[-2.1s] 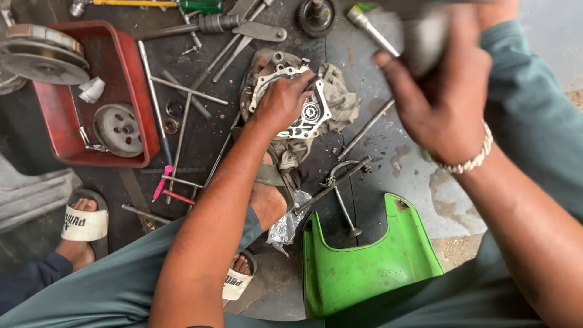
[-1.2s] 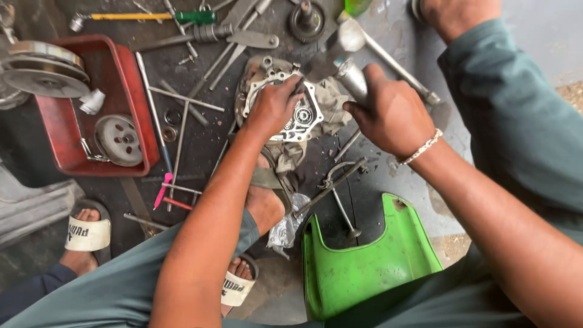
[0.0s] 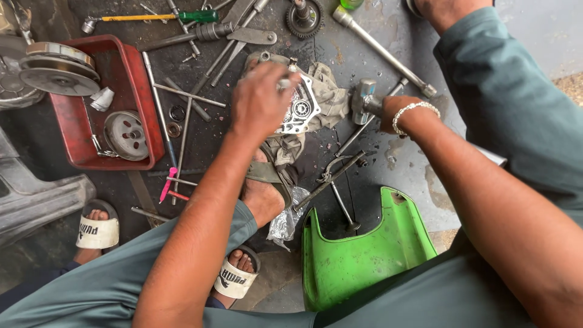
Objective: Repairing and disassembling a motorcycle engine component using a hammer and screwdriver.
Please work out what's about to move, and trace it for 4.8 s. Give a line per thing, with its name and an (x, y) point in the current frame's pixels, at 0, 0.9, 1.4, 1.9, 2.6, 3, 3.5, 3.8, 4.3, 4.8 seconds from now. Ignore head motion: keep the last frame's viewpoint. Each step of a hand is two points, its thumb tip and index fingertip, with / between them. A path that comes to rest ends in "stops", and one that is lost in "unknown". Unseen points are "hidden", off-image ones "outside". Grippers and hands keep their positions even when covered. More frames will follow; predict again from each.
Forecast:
steel hammer: (375, 107) (380, 109) (393, 107) (395, 110) (380, 114) (378, 117) (375, 119) (374, 115) (380, 116) (380, 116)
red-handled T-wrench: (182, 197) (182, 197) (207, 192) (133, 151) (178, 84) hidden (191, 120) (173, 126) (243, 110) (246, 95)
short steel punch rod: (284, 84) (336, 167) stops
left hand: (298, 76)/(284, 79) (186, 149)/(171, 140) (203, 189)/(201, 200) (135, 127)/(139, 135) (197, 81)/(202, 79) (229, 96)/(225, 92) (266, 123)/(257, 110) (278, 126)/(266, 116) (285, 99)/(278, 94) (297, 94)/(286, 87)
right hand: (384, 129)/(389, 119) (381, 131)/(392, 122) (392, 130)/(405, 119) (396, 133)/(407, 129) (385, 135)/(393, 126) (384, 137)/(390, 131) (382, 139)/(387, 131) (379, 136)/(384, 130) (367, 124)/(382, 132) (370, 133)/(382, 129)

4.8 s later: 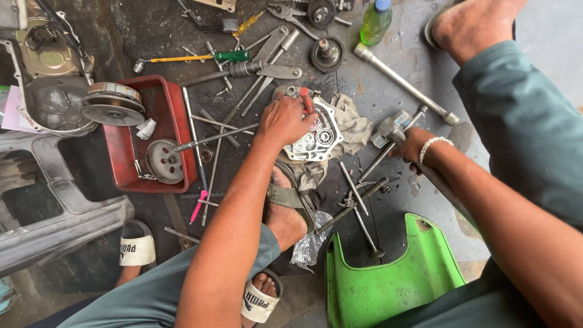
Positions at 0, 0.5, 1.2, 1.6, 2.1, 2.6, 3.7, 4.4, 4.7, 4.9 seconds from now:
steel hammer: (399, 137) (364, 87) (364, 83) (365, 82) (372, 76) (363, 88) (380, 76) (386, 98) (382, 90) outside
red-handled T-wrench: (264, 125) (266, 115) (270, 112) (270, 109) (269, 112) (270, 108) (272, 116) (277, 99) (280, 102) (279, 104)
left hand: (315, 116)/(305, 109) (321, 112)/(312, 113) (325, 113)/(317, 113) (326, 112)/(317, 111) (325, 113)/(316, 110) (321, 114)/(314, 113) (327, 116)/(318, 113) (329, 113)/(320, 107) (328, 118)/(316, 112) (328, 118)/(319, 113)
right hand: (388, 154)/(401, 149) (352, 109)/(372, 83) (362, 106)/(372, 76) (371, 97)/(375, 64) (370, 92)/(381, 66) (361, 103)/(371, 77) (370, 102)/(391, 75) (378, 114)/(396, 91) (382, 116)/(392, 87) (443, 21)/(455, 26)

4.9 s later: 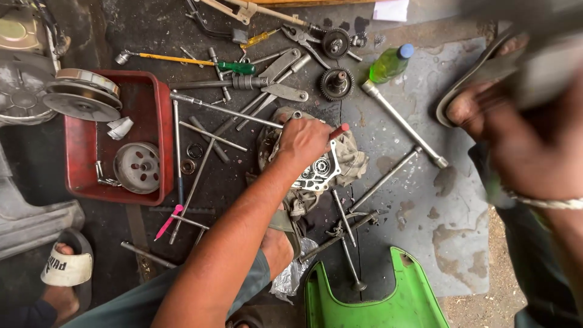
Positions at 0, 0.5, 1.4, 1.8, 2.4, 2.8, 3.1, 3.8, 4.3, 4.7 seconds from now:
steel hammer: (542, 77) (471, 84) (385, 145) (408, 135) (387, 151) (421, 146) (396, 172) (389, 163) (399, 171) (399, 171)
aluminium gearbox cover: (310, 164) (310, 164) (310, 164) (310, 164) (310, 164) (307, 149) (293, 159) (298, 154) (284, 146) (281, 146)
red-handled T-wrench: (279, 126) (273, 122) (274, 129) (273, 126) (280, 124) (259, 123) (253, 157) (262, 156) (257, 161) (266, 175)
left hand: (326, 145)/(317, 139) (322, 145)/(316, 137) (325, 139)/(313, 137) (319, 142)/(311, 141) (324, 139)/(319, 140) (319, 142)/(303, 135) (292, 160)/(278, 153) (301, 156)/(283, 157) (301, 154)/(281, 163) (284, 145)/(282, 166)
right hand: (481, 90)/(486, 94) (436, 117)/(455, 99) (384, 158)/(398, 147) (416, 148)/(419, 148) (396, 164)/(399, 157) (392, 166)/(411, 145) (374, 187)/(387, 174) (330, 180)/(358, 149) (295, 155)/(310, 138) (292, 156)/(309, 140)

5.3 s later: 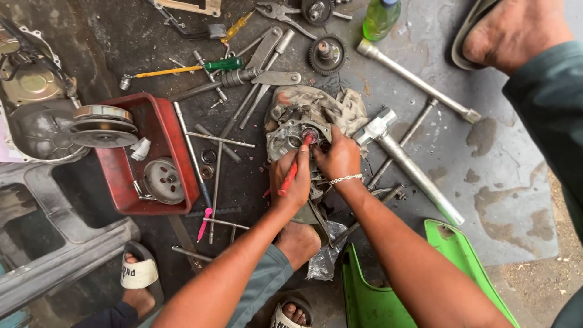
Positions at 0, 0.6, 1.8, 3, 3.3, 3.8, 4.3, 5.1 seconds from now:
steel hammer: (404, 162) (404, 162) (404, 162) (395, 132) (396, 121) (400, 112) (387, 132) (421, 163)
aluminium gearbox cover: (299, 141) (299, 143) (305, 148) (329, 143) (329, 143) (329, 143) (329, 143) (298, 164)
red-handled T-wrench: (290, 173) (294, 172) (290, 162) (288, 136) (289, 136) (282, 127) (282, 131) (238, 169)
left hand: (304, 144)/(306, 163) (309, 144)/(307, 165) (304, 140)/(305, 160) (349, 117)/(331, 124) (348, 116)/(332, 126) (344, 113)/(326, 125) (342, 107)/(326, 117) (291, 147)/(271, 156)
right hand: (314, 147)/(329, 131) (311, 149)/(329, 131) (318, 151)/(336, 129) (395, 128)/(418, 102) (400, 118)/(418, 88) (387, 121)/(404, 93) (390, 119)/(411, 96) (404, 160)/(419, 146)

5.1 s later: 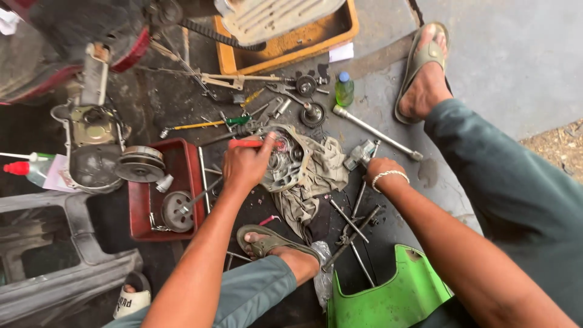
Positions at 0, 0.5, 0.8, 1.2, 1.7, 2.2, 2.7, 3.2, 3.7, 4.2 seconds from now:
steel hammer: (368, 161) (352, 199) stops
aluminium gearbox cover: (281, 159) (266, 135) (271, 170) (275, 146) (302, 134) (228, 161) (176, 150) (139, 187) (156, 179) (175, 195)
red-handled T-wrench: (237, 157) (261, 170) (292, 185) (289, 155) (283, 144) (273, 121) (258, 125) (296, 173) (297, 179) (286, 197)
left hand: (277, 140)/(261, 153) (261, 157)/(271, 152) (292, 184)/(284, 178) (257, 150)/(274, 137) (302, 160)/(316, 158) (193, 141)/(206, 140) (143, 166)/(115, 141) (149, 204)/(68, 170) (167, 213)/(78, 192) (160, 200)/(104, 153)
right hand: (363, 177)/(374, 168) (296, 153)/(301, 151) (287, 158)/(300, 179) (299, 172)/(306, 163) (291, 160)/(293, 170) (299, 143)/(307, 134) (279, 148)/(294, 148) (261, 163)/(251, 158) (270, 156)/(249, 149) (246, 193)/(242, 177)

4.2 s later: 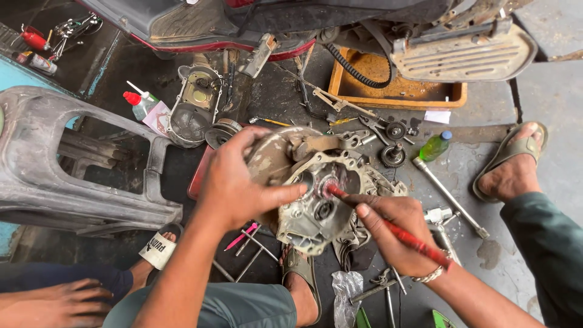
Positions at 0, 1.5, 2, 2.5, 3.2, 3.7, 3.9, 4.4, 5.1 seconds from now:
aluminium gearbox cover: (308, 187) (282, 220) (283, 213) (276, 194) (291, 208) (313, 233) (318, 240) (328, 226) (309, 198)
red-handled T-wrench: (390, 226) (334, 164) (345, 160) (356, 126) (360, 157) (397, 174) (404, 181) (413, 186) (316, 257)
long steel socket bar: (450, 198) (431, 208) (436, 227) (417, 216) (404, 218) (464, 262) (379, 232) (506, 279) (419, 220)
left hand: (303, 185)/(275, 135) (253, 209)/(264, 202) (250, 196)/(263, 188) (228, 176)/(255, 161) (253, 190)/(273, 186) (272, 215)/(288, 198) (276, 217)/(293, 202) (284, 209)/(306, 202) (272, 185)/(291, 176)
right hand: (361, 209)/(350, 197) (451, 231)/(454, 229) (439, 239)/(442, 226) (422, 206)/(408, 205) (409, 252)/(402, 260) (481, 248)/(436, 257) (389, 258)/(391, 274) (470, 268)/(444, 275) (427, 238)/(428, 262)

